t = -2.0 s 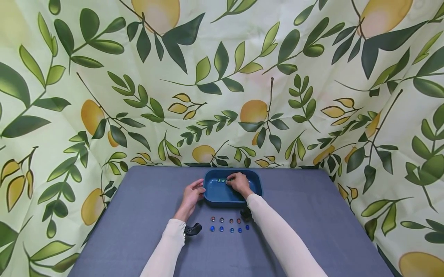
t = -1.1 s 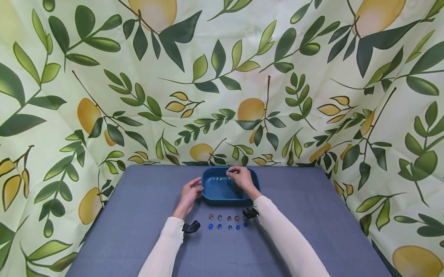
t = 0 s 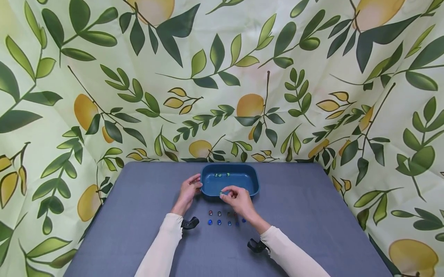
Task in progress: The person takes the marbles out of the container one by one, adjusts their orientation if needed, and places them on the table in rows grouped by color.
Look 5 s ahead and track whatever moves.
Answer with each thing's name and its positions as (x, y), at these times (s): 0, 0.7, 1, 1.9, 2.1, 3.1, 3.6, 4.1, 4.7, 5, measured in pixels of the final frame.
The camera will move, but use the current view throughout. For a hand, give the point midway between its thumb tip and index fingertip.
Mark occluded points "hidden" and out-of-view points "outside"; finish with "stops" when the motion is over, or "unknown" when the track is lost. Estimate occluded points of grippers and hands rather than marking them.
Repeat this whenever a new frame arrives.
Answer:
green glass marble: (221, 195) (210, 222) (210, 227) (209, 232) stops
right hand: (222, 196) (212, 227) (211, 231) (211, 235) (213, 232) (230, 186) (230, 169) (229, 170) (230, 173) (229, 174)

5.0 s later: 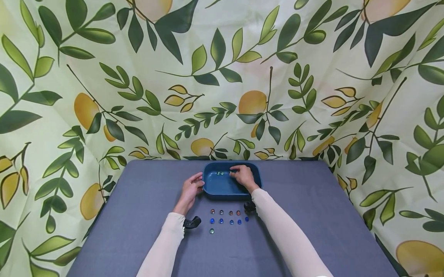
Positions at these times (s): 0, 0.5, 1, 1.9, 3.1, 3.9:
green glass marble: (231, 174) (231, 174) (230, 174) (226, 174) (228, 171) (229, 194)
right hand: (231, 173) (232, 174) (232, 175) (227, 174) (230, 172) (230, 196)

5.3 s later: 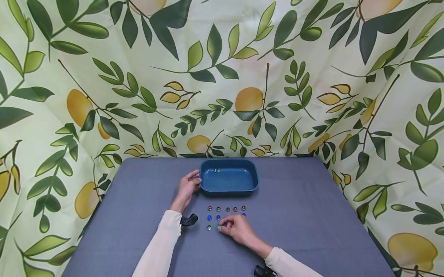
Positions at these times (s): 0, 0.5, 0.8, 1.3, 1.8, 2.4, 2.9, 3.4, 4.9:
right hand: (220, 230) (220, 230) (220, 230) (226, 212) (232, 183) (226, 165) (221, 164) (219, 168) (225, 169)

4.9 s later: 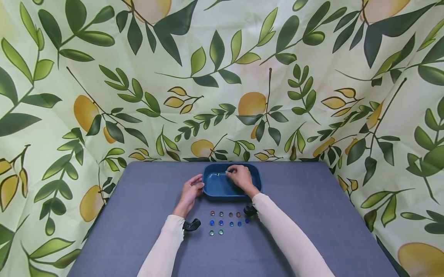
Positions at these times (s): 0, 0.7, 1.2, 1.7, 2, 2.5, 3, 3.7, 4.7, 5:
green glass marble: (227, 172) (238, 179) (241, 196) (235, 216) (233, 222) (232, 229) (232, 232) stops
right hand: (228, 173) (239, 181) (242, 199) (237, 220) (235, 226) (233, 233) (233, 235) (235, 231) (234, 174) (230, 168)

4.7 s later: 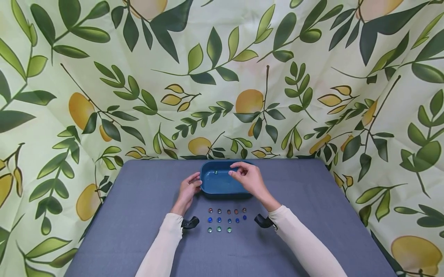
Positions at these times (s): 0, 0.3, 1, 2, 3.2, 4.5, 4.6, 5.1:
green glass marble: (216, 172) (216, 172) (216, 172) (217, 173) (219, 167) (234, 203) (236, 206) (238, 219)
right hand: (232, 171) (228, 166) (219, 169) (218, 173) (219, 168) (236, 206) (237, 209) (240, 222)

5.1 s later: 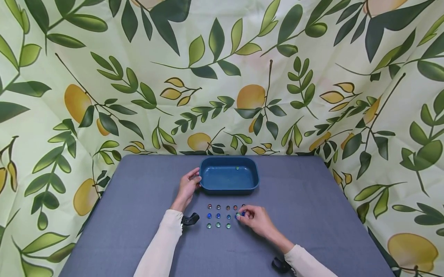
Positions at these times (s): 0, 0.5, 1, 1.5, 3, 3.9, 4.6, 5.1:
green glass marble: (238, 215) (239, 220) (239, 222) stops
right hand: (240, 219) (241, 223) (241, 224) (240, 228) (237, 172) (234, 168) (221, 170) (214, 175)

